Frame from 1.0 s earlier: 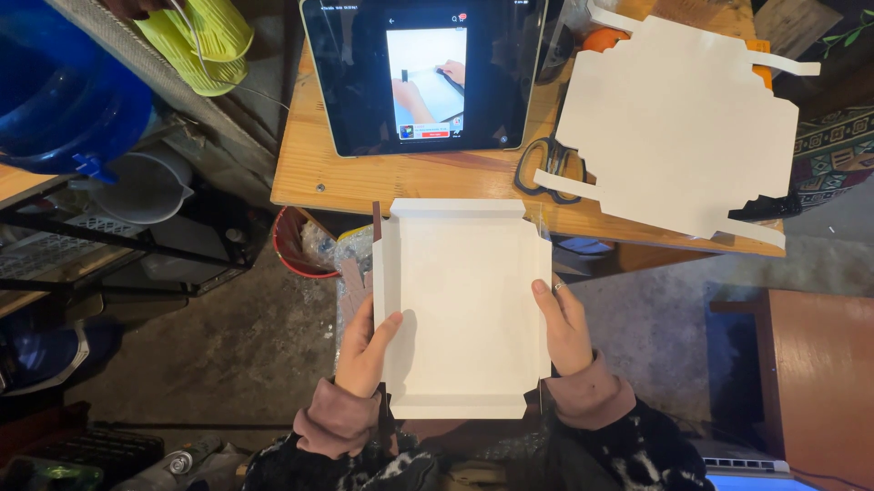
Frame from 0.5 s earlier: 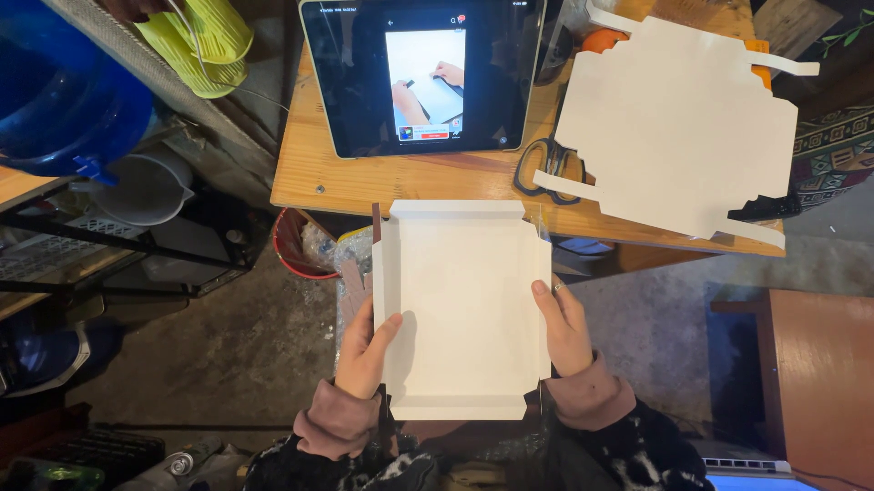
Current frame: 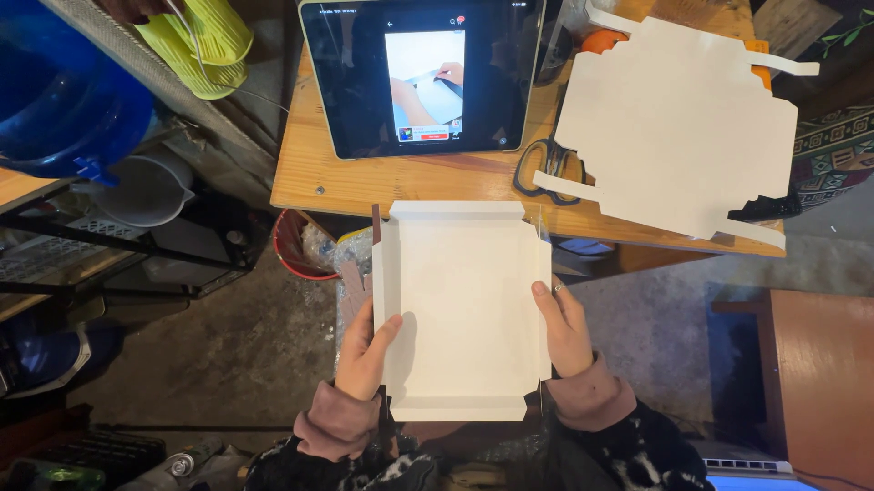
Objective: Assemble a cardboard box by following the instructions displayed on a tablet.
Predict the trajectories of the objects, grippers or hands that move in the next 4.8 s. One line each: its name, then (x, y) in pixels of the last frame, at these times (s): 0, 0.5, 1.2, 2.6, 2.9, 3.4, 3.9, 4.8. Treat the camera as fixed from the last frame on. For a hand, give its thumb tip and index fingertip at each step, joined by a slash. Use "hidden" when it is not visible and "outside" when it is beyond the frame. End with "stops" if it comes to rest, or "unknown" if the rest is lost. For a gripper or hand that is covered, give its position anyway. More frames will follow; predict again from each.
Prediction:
left hand: (394, 316)/(402, 293) (394, 316)/(401, 295) (322, 243)/(306, 200) (438, 139)/(429, 75) (385, 155)/(366, 90) (364, 299)/(355, 285) (370, 302)/(357, 290) (357, 302)/(347, 285)
right hand: (533, 284)/(525, 265) (533, 283)/(525, 264) (535, 284)/(520, 272) (537, 283)/(523, 272) (535, 286)/(522, 285) (532, 291)/(534, 283) (537, 291)/(536, 286) (539, 293)/(539, 288)

